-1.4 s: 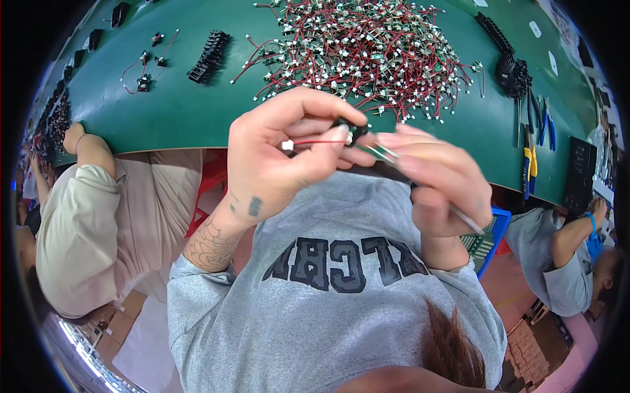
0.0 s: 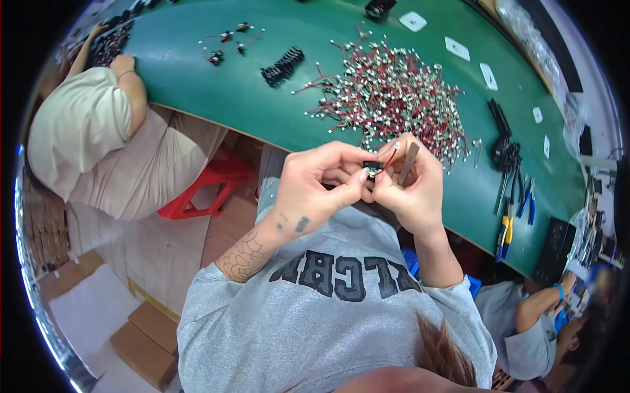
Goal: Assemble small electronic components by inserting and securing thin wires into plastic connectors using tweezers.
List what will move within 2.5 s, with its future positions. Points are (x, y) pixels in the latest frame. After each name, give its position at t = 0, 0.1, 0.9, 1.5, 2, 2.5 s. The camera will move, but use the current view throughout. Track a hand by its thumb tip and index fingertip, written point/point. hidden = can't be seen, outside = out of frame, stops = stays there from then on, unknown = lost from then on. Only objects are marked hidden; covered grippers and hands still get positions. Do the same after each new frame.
black plastic connector with red wire: (372, 170) (366, 167) (279, 107) (330, 85) (328, 94) (235, 41)
metal tweezers: (405, 173) (400, 171) (567, 92) hidden hidden hidden
left hand: (358, 180)/(369, 155) (355, 180)/(365, 156) (266, 117)/(269, 95) (305, 89)/(328, 77) (313, 96)/(327, 80) (231, 49)/(233, 40)
right hand: (372, 178)/(382, 169) (369, 175)/(379, 166) (560, 56)/(532, 25) unknown

